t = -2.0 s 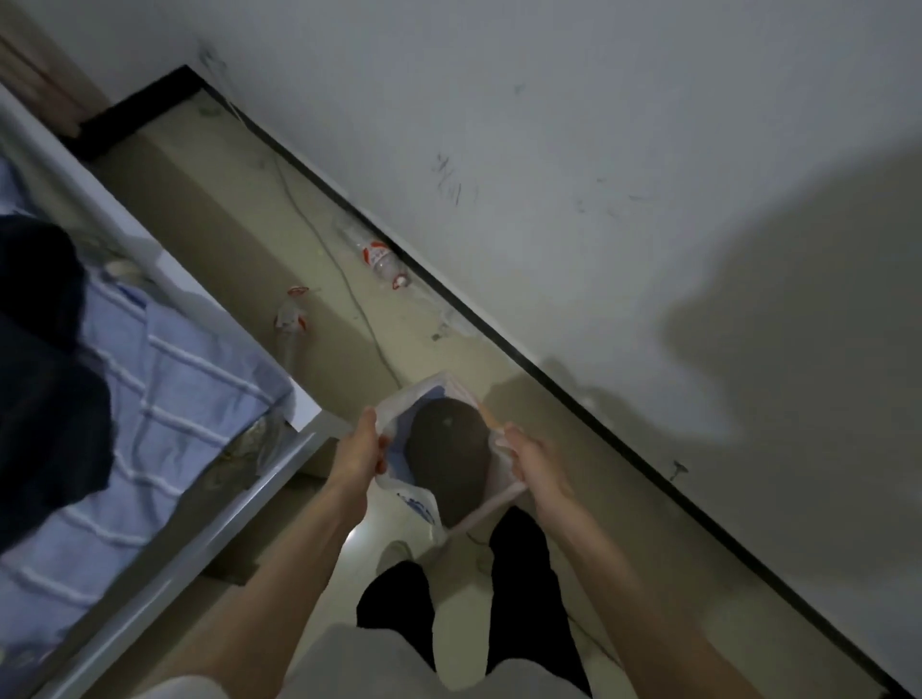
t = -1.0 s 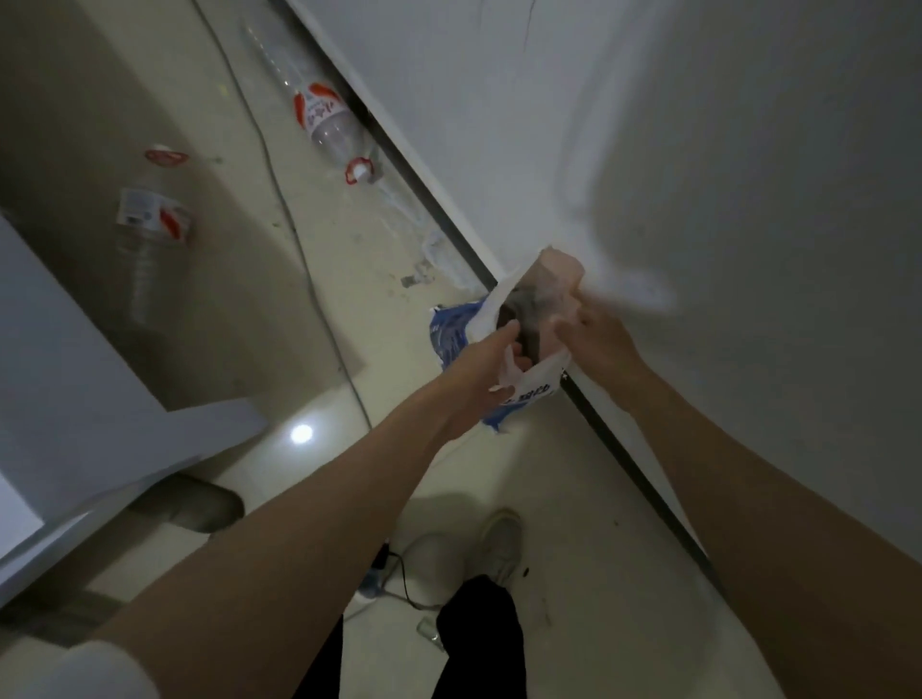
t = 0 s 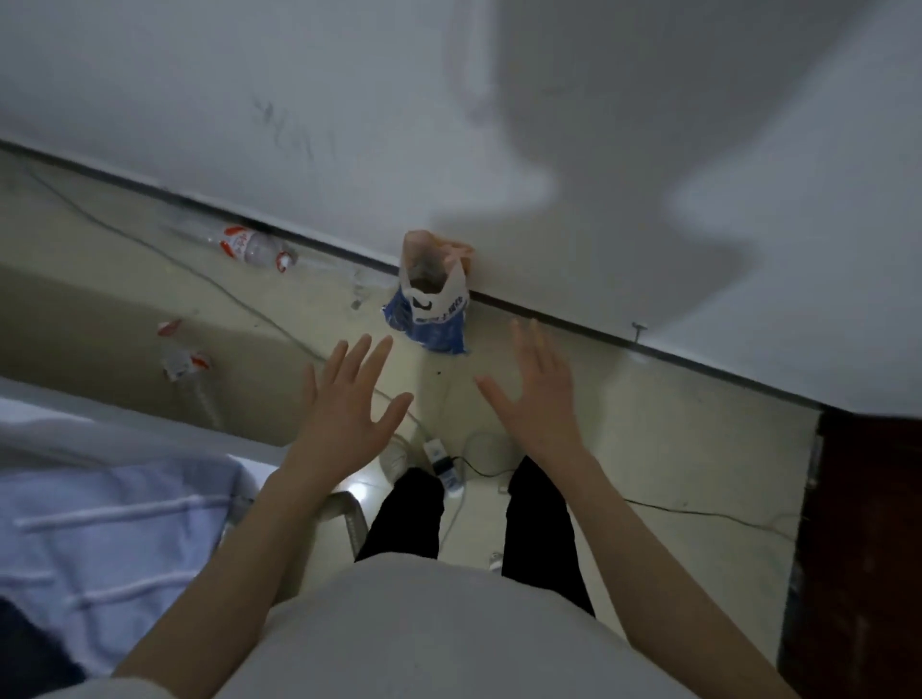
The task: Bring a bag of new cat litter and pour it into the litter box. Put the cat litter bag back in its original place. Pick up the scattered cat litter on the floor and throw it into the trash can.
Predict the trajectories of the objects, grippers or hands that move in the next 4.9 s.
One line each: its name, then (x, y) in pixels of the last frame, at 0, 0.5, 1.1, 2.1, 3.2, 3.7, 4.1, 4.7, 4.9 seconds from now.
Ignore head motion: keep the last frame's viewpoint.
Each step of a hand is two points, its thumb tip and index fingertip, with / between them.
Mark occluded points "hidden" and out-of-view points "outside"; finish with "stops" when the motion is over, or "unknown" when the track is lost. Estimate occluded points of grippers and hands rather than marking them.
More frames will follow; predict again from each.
left hand: (410, 393)/(386, 335) (693, 525)/(663, 425) outside outside outside outside outside outside outside
right hand: (475, 371)/(514, 317) (790, 526)/(844, 486) outside outside outside outside outside outside outside

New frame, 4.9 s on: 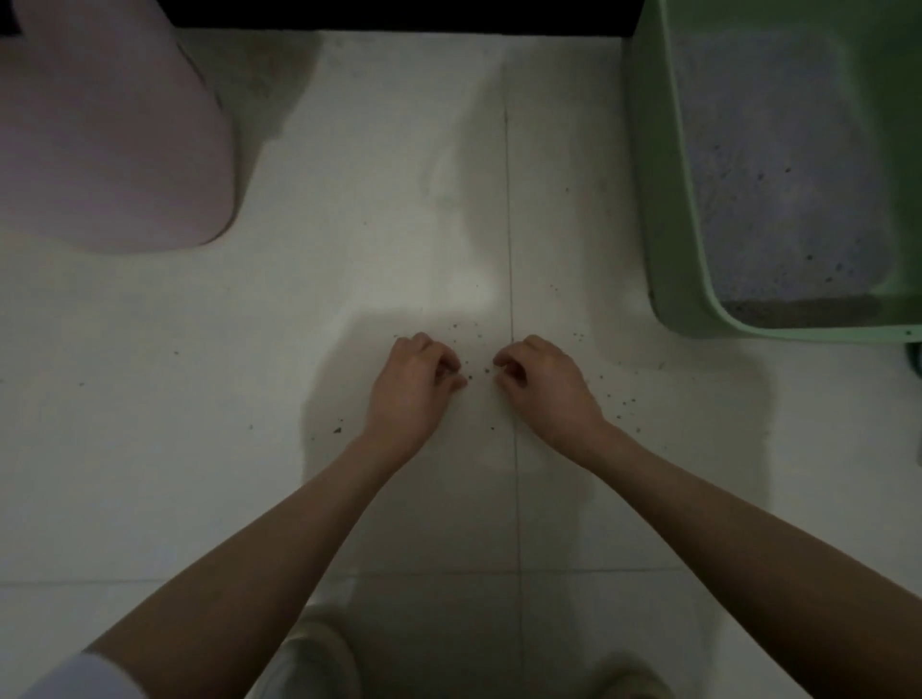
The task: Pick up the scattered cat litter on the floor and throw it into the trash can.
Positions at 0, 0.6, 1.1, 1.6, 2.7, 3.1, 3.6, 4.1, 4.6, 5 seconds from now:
left hand: (459, 372)/(451, 365) (450, 357)/(448, 362) (436, 359)/(440, 363) (447, 357)/(445, 361) (458, 325)/(447, 319) (463, 320)/(456, 319) (413, 310)/(419, 300) (462, 323)/(462, 315) (459, 342)/(450, 339) (461, 339)/(467, 345)
right hand: (503, 366)/(496, 355) (493, 347)/(497, 353) (479, 364)/(475, 363) (474, 357)/(475, 361) (506, 365)/(505, 371) (489, 381)/(492, 378) (518, 351)/(510, 345) (480, 327)/(484, 322) (550, 345)/(549, 346) (638, 388)/(625, 388)

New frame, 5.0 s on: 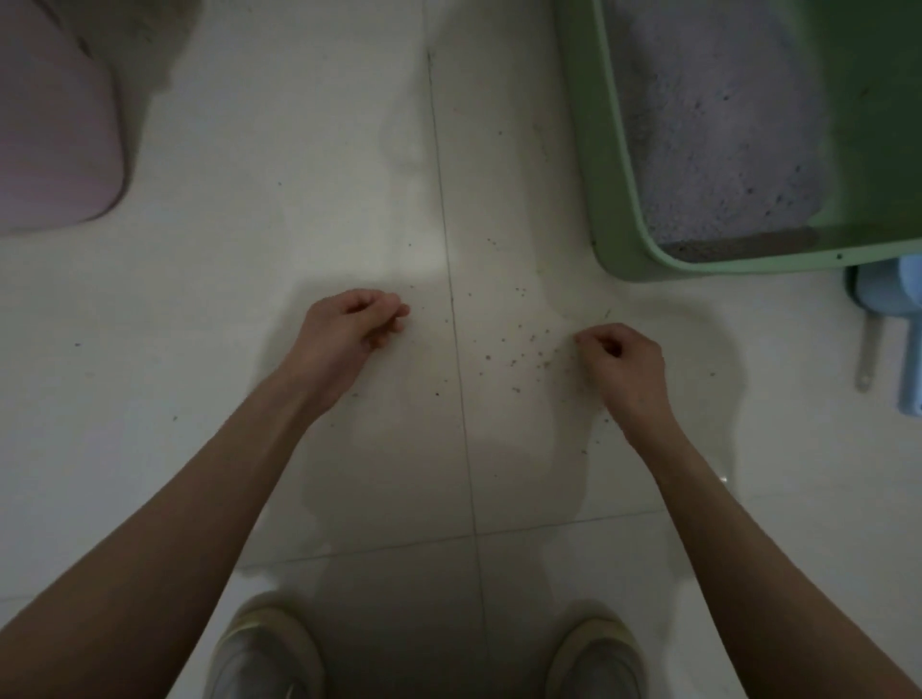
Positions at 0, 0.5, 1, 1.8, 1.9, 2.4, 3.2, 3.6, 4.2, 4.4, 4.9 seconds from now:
left hand: (394, 302)/(400, 308) (470, 360)/(462, 355) (493, 340)/(486, 344) (492, 370)/(485, 361) (494, 368)/(485, 367) (483, 380)/(472, 357) (486, 315)/(495, 307) (519, 320)/(510, 311) (486, 284)/(492, 286) (487, 306)/(500, 310) (510, 331)/(501, 333)
right hand: (584, 339)/(572, 340) (535, 328)/(541, 317) (533, 327)/(534, 329) (539, 328)/(543, 327) (539, 325)/(541, 326) (572, 346)/(561, 357) (583, 344)/(584, 343) (547, 353)/(544, 350) (581, 344)/(585, 347) (559, 352)/(549, 350) (541, 345)/(537, 352)

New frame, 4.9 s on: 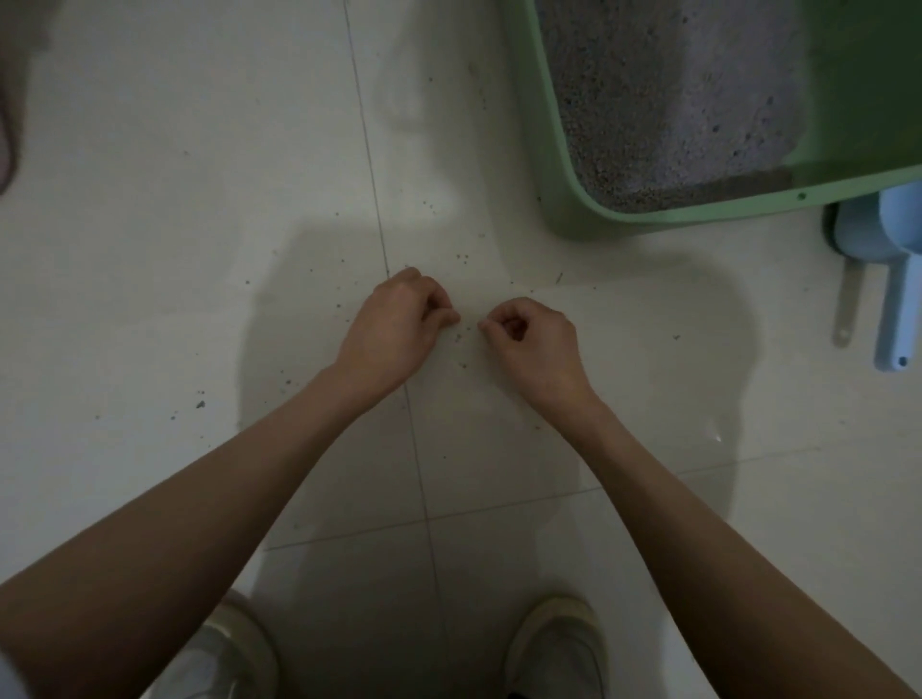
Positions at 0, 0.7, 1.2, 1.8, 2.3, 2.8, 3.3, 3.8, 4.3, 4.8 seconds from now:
left hand: (454, 303)/(445, 305) (448, 332)/(442, 324) (461, 316)/(451, 319) (423, 347)/(442, 351) (467, 357)/(455, 349) (473, 350)/(462, 346) (399, 291)/(389, 302) (463, 305)/(463, 312) (507, 309)/(502, 307) (436, 296)/(445, 286)
right hand: (486, 317)/(483, 325) (474, 323)/(477, 326) (572, 349)/(562, 362) (537, 349)/(534, 364) (519, 355)/(527, 343) (516, 349)/(520, 351) (570, 359)/(564, 346) (528, 321)/(535, 313) (522, 318)/(521, 317) (562, 331)/(550, 325)

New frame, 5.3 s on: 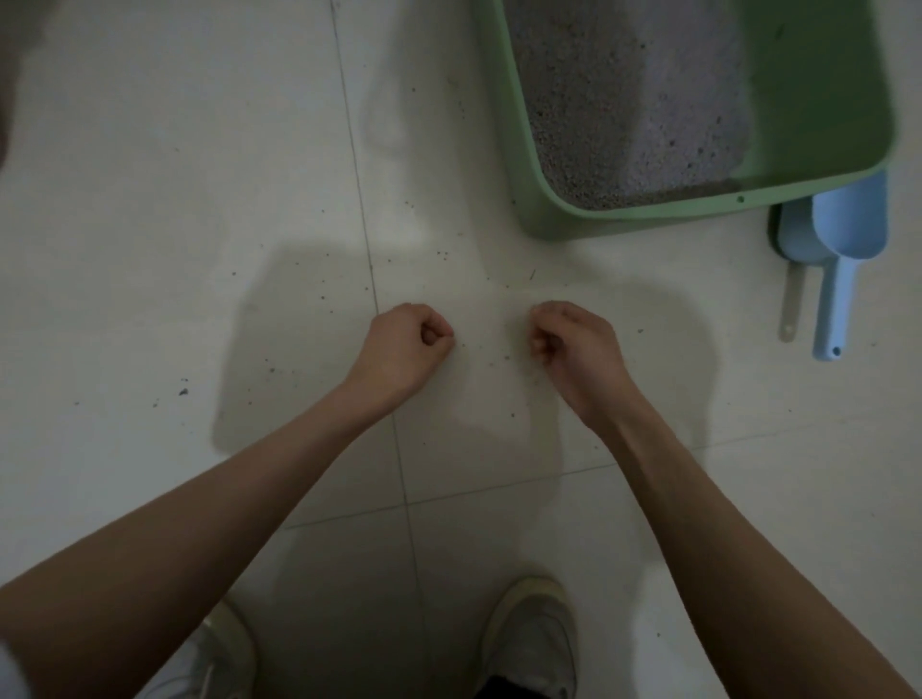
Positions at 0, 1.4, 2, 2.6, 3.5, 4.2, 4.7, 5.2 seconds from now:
left hand: (446, 332)/(447, 330) (482, 339)/(467, 329) (483, 345)/(475, 325) (482, 327)/(487, 332) (480, 304)/(485, 309) (490, 343)/(482, 342) (420, 337)/(442, 335) (421, 336)/(441, 342)
right hand: (531, 314)/(529, 321) (539, 375)/(542, 375) (563, 368)/(551, 373) (564, 362)/(563, 368) (569, 391)/(576, 386) (524, 397)/(524, 400) (517, 376)/(502, 381) (471, 374)/(473, 375)

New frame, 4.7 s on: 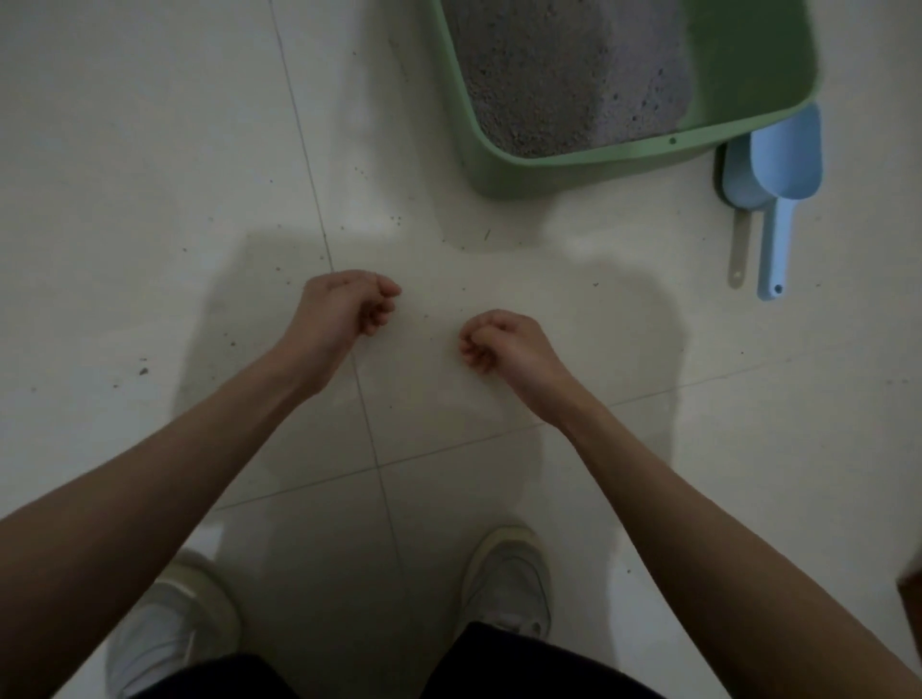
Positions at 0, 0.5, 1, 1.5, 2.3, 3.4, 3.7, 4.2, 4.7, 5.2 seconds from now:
handful of grey cat litter granules: hidden hidden hidden hidden hidden hidden hidden hidden (484, 273) outside
left hand: (377, 301)/(396, 296) (379, 301)/(399, 305) (422, 320)/(418, 311) (420, 286)/(420, 296) (435, 341)/(427, 335) (388, 263)/(401, 253) (451, 240)/(450, 244) (464, 239)/(457, 236) (395, 235)/(391, 240) outside
right hand: (476, 334)/(461, 339) (432, 336)/(435, 338) (490, 326)/(487, 330) (524, 309)/(504, 307) (456, 308)/(462, 310) (474, 262)/(469, 275) (535, 251)/(529, 241) (517, 240)/(515, 243) (472, 267)/(469, 248) outside

